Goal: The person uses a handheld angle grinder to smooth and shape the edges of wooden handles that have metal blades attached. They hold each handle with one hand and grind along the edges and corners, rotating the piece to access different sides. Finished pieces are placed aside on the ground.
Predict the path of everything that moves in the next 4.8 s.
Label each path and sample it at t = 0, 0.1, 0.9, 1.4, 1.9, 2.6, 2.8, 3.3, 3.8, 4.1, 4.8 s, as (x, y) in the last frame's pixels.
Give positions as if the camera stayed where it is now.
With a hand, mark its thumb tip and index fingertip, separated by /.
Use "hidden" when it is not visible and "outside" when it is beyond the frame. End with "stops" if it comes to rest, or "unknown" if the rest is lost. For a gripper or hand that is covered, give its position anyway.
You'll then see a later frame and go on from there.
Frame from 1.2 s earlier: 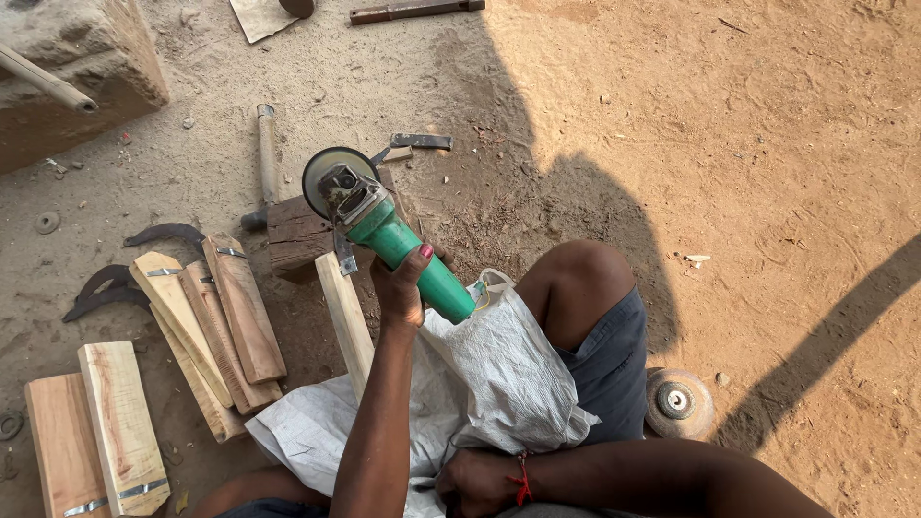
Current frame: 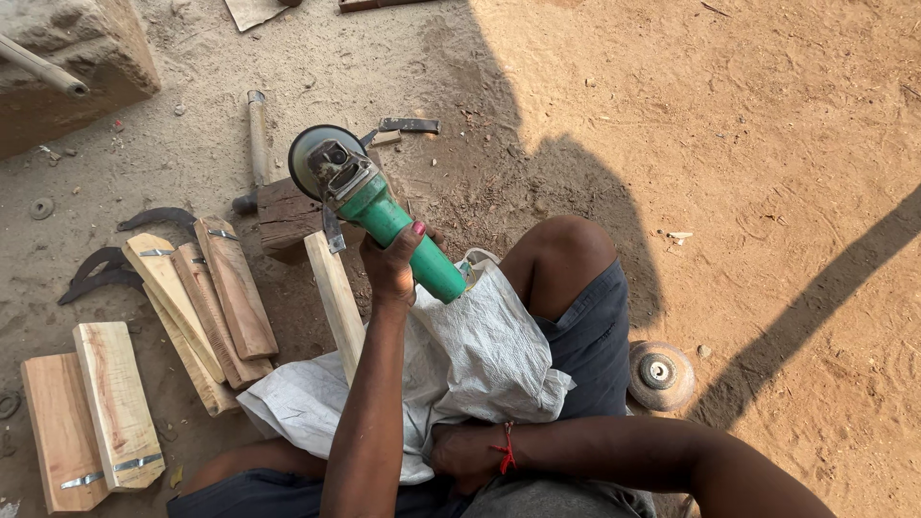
green angle grinder: (374, 213) (374, 213) (387, 219) (394, 233) (404, 218) (388, 205) (396, 210) (405, 207) (401, 211) (390, 201) (377, 196)
white woven sack: (439, 367) (440, 366) (454, 353) (449, 383) (455, 375) (440, 374) stops
left hand: (420, 226)/(411, 220) (420, 228)/(412, 220) (411, 215)/(411, 212) (401, 217)/(409, 210) (418, 209)/(423, 204) (418, 201)/(431, 204) (421, 201)/(437, 202) (436, 205)/(445, 203) (436, 209)/(445, 207) (417, 198)/(435, 198) (394, 188)/(412, 184)
right hand: (464, 486)/(457, 473) (470, 496)/(459, 485) (464, 450)/(424, 406) outside (431, 514)/outside (417, 244)/(390, 188) (430, 246)/(399, 193) (436, 244)/(420, 203) (432, 245)/(403, 196) (420, 235)/(399, 179) (414, 239)/(369, 177)

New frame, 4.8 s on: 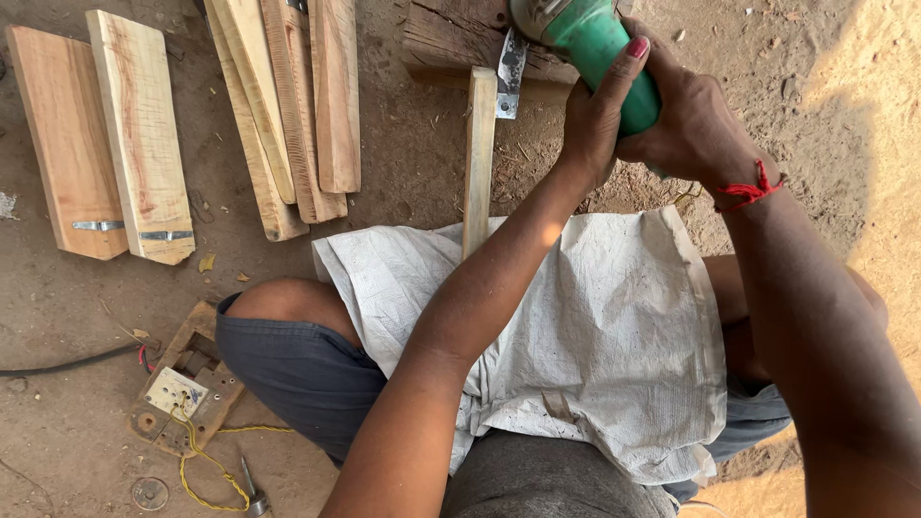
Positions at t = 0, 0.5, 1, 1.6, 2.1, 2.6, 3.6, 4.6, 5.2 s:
green angle grinder: (593, 40) (597, 41) (585, 69) (600, 40) (621, 30) (603, 59) (607, 44) (615, 40) (577, 47)
left hand: (628, 49)/(630, 37) (635, 54)/(641, 43) (634, 93)/(639, 86) (639, 68)/(630, 62) (648, 64)/(639, 57) (654, 81)/(643, 61) (650, 80)/(646, 74) (643, 33)/(653, 27) (640, 52)/(631, 37)
right hand: (604, 142)/(620, 16) (610, 129)/(621, 24) (628, 157)/(627, 52) (602, 121)/(633, 16) (607, 97)/(641, 1) (614, 145)/(627, 44) (610, 120)/(643, 30) (592, 91)/(617, 30) (626, 130)/(626, 39)

